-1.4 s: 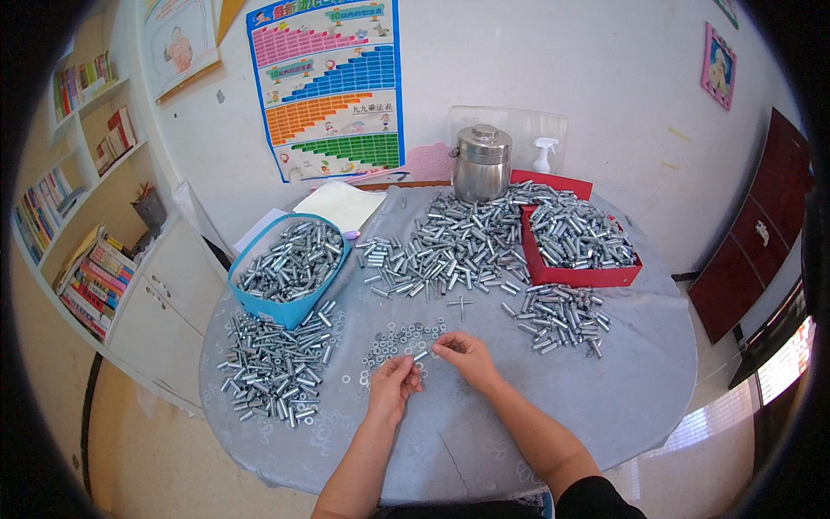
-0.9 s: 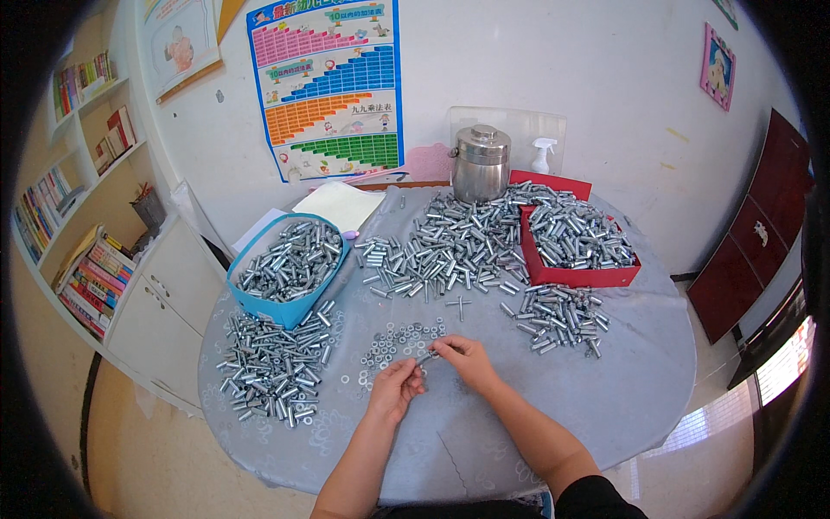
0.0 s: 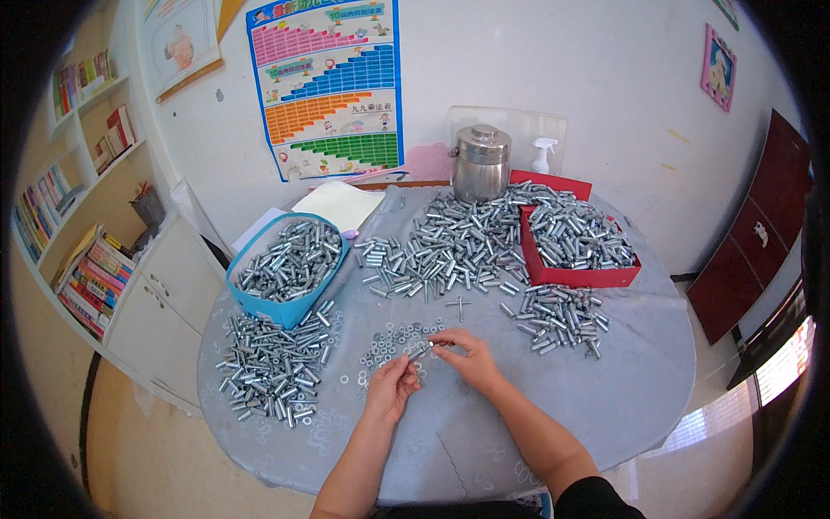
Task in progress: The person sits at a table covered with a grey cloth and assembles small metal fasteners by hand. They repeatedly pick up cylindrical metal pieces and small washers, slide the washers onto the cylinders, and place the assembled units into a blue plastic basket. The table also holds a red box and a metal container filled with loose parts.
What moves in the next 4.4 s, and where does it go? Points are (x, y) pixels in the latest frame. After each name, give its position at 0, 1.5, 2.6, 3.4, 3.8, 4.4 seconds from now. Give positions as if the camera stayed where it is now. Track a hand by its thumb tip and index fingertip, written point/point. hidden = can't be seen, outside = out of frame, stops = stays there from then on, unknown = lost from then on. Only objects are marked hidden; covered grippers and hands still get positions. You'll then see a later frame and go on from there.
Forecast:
silver expansion bolt with sleeve: (421, 350) (457, 346) (547, 350) hidden hidden hidden
left hand: (403, 356)/(409, 362) (405, 353)/(410, 346) (456, 280)/(437, 255) (433, 267)/(432, 255) (431, 258)/(430, 250) (444, 274)/(438, 258)
right hand: (436, 351)/(433, 338) (452, 348)/(451, 340) (546, 352)/(546, 350) stops

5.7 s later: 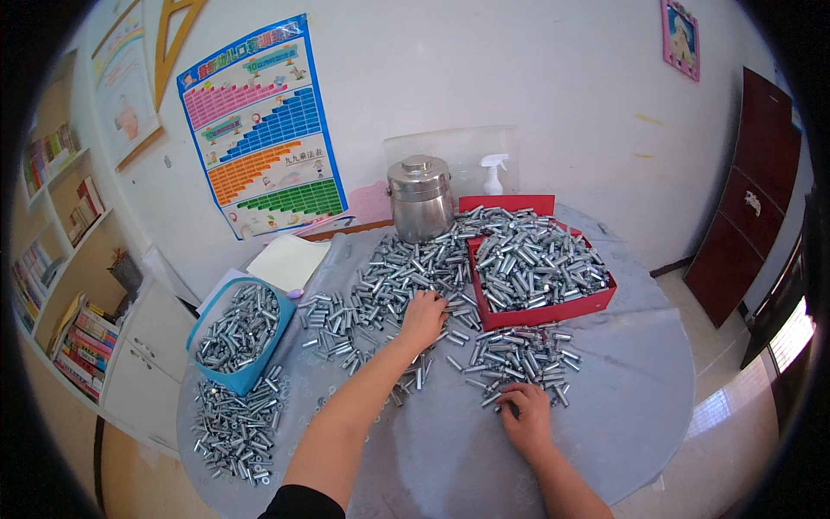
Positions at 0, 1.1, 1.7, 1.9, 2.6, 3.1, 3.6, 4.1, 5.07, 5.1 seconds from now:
handful of silver metal sleeves: (437, 311) (469, 318) (424, 375) (420, 382) stops
left hand: (444, 316)/(446, 301) (473, 331)/(476, 312) (431, 379)/(433, 365) (430, 352)/(429, 334) (440, 350)/(434, 328) (399, 338)/(395, 332) (354, 315)/(354, 311) (322, 278)/(317, 264) (360, 318)/(360, 306) (361, 316)/(362, 304)

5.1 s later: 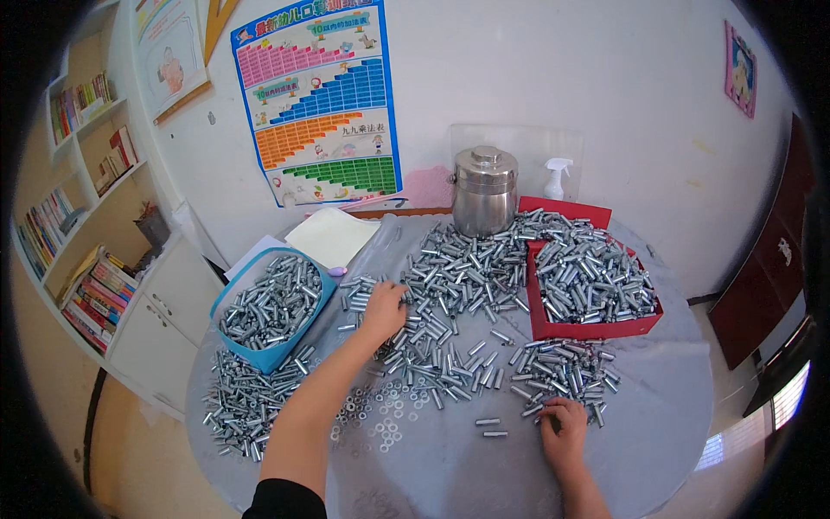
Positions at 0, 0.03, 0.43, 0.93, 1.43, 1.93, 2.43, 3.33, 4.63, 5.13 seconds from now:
left hand: (403, 307)/(405, 294) (404, 305)/(408, 292) (414, 305)/(413, 299) (392, 311)/(394, 303) (376, 294)/(368, 277) (388, 290)/(385, 282) (386, 332)/(385, 321) (390, 287)/(385, 286) (410, 279)/(417, 263) (414, 278)/(416, 272)

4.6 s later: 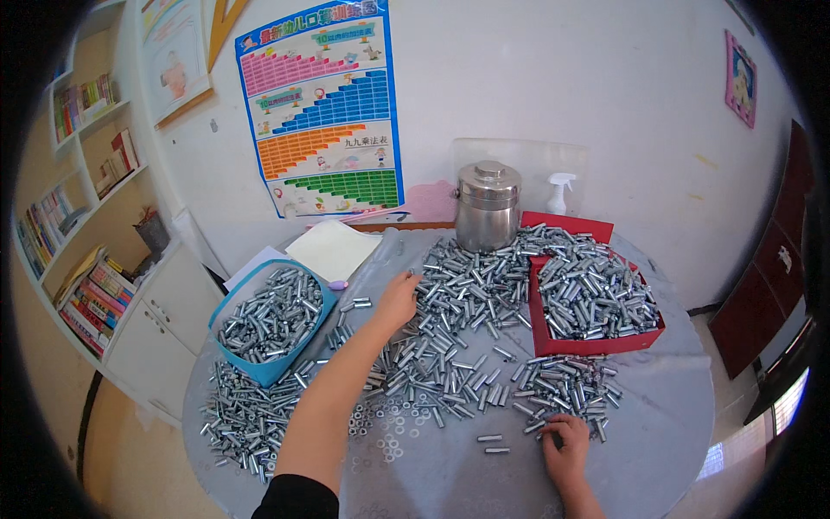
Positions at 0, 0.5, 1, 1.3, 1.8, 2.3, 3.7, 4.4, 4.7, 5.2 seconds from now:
left hand: (412, 294)/(419, 278) (417, 292)/(418, 286) (414, 293)/(414, 288) (448, 302)/(443, 291) (466, 352)/(466, 344) (452, 353)/(453, 347) (421, 344)/(422, 340) (427, 344)/(414, 338) (432, 346)/(420, 341) (411, 283)/(414, 287)

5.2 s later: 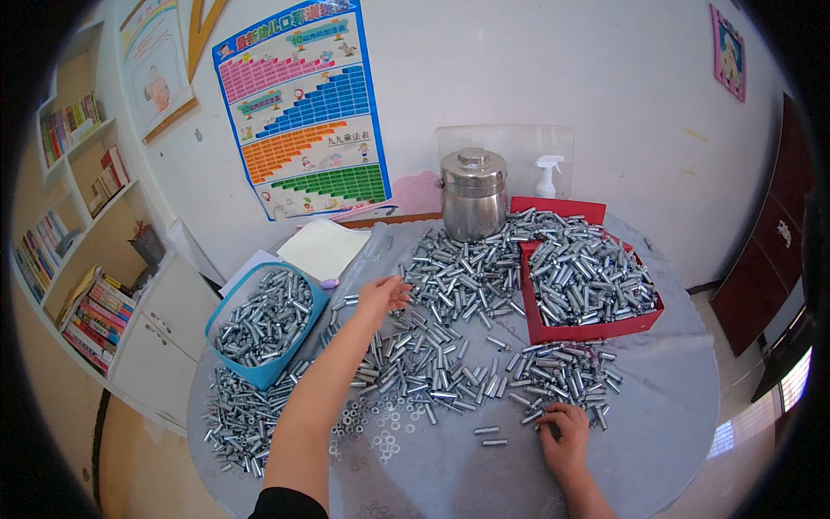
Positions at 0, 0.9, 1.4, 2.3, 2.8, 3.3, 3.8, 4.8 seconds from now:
left hand: (400, 277)/(403, 281) (398, 300)/(392, 291) (388, 300)/(385, 291) (392, 290)/(392, 281) (422, 311)/(413, 308) (422, 324)/(424, 321) (458, 305)/(465, 293) (461, 346)/(462, 348)

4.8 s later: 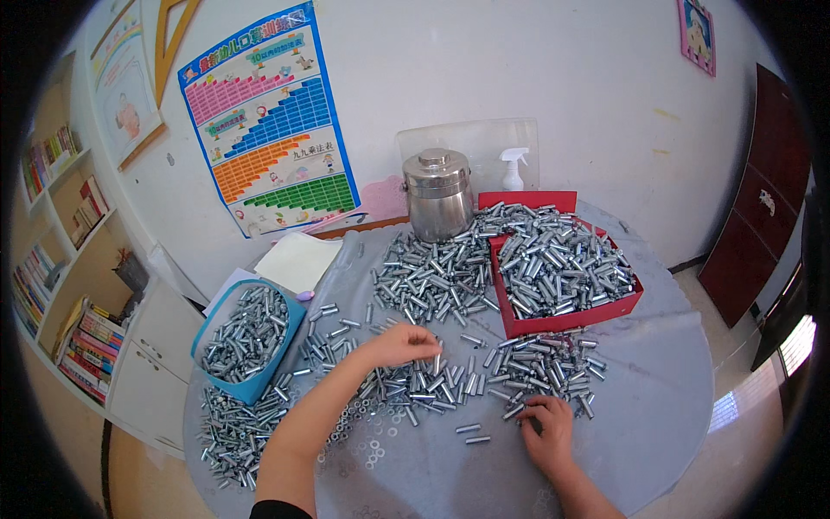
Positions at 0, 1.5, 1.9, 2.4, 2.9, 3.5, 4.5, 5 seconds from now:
left hand: (436, 347)/(437, 348) (406, 440)/(404, 435) (406, 440)/(406, 436) (406, 441)/(406, 437) (406, 438)/(406, 436) (407, 439)/(407, 435) (402, 435)/(400, 432) (371, 423)/(368, 417)
right hand: (527, 422)/(525, 417) (421, 366)/(427, 341) (426, 379)/(426, 367) (439, 339)/(445, 330) (416, 341)/(411, 329) (402, 355)/(399, 344) (354, 329)/(351, 321) (372, 299)/(372, 289)

